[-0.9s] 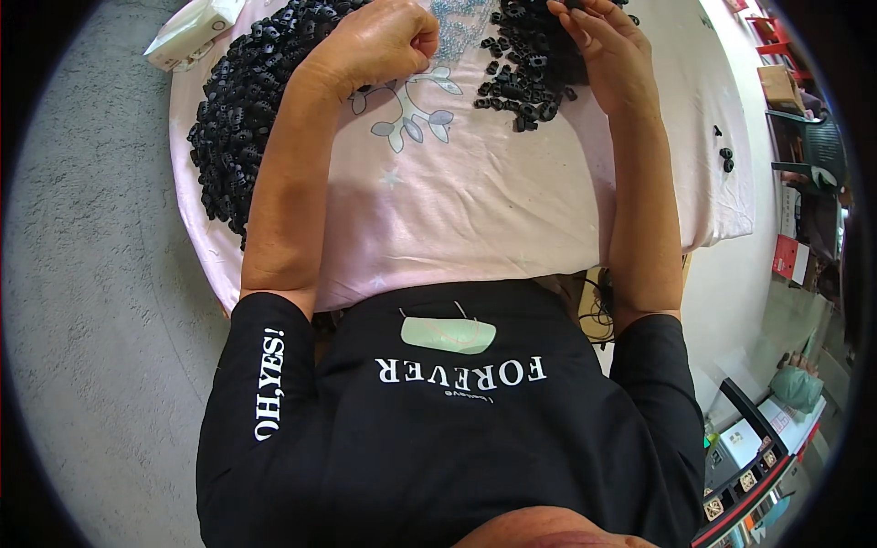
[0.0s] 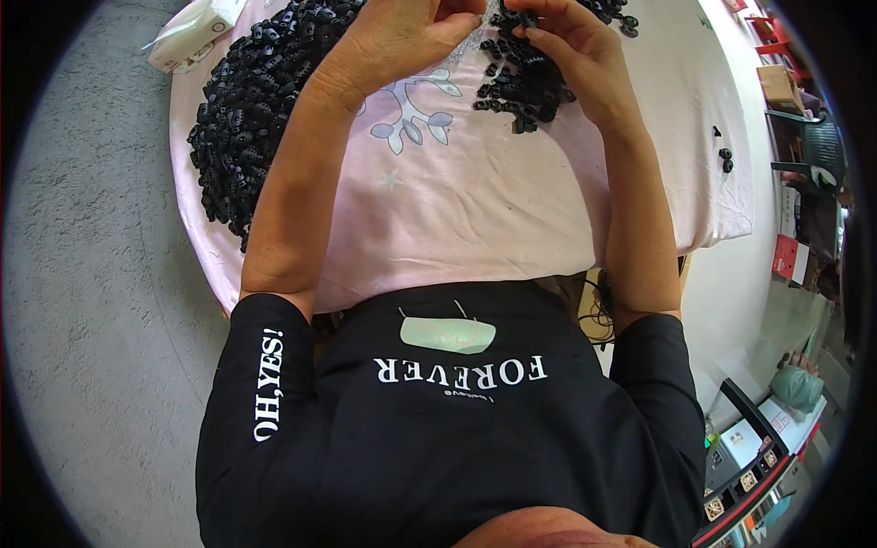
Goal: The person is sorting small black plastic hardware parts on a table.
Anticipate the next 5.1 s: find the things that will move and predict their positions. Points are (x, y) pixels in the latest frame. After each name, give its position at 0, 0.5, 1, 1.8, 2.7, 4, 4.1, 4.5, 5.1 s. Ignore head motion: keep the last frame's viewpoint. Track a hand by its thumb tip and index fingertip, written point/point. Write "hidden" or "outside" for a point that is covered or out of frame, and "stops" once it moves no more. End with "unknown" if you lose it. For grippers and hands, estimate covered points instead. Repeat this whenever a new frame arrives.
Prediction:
left hand: (474, 18)/(475, 15) (495, 9)/(496, 4) (498, 7)/(502, 2) (505, 13)/(503, 10) (480, 44)/(484, 41) (505, 10)/(504, 13) (503, 11)/(502, 14) (505, 15)/(507, 20) (503, 18)/(505, 24)
right hand: (525, 35)/(515, 5) (534, 21)/(530, 7) (529, 24)/(526, 8) (528, 24)/(514, 18) (548, 16)/(535, 12) (533, 22)/(521, 18) stops

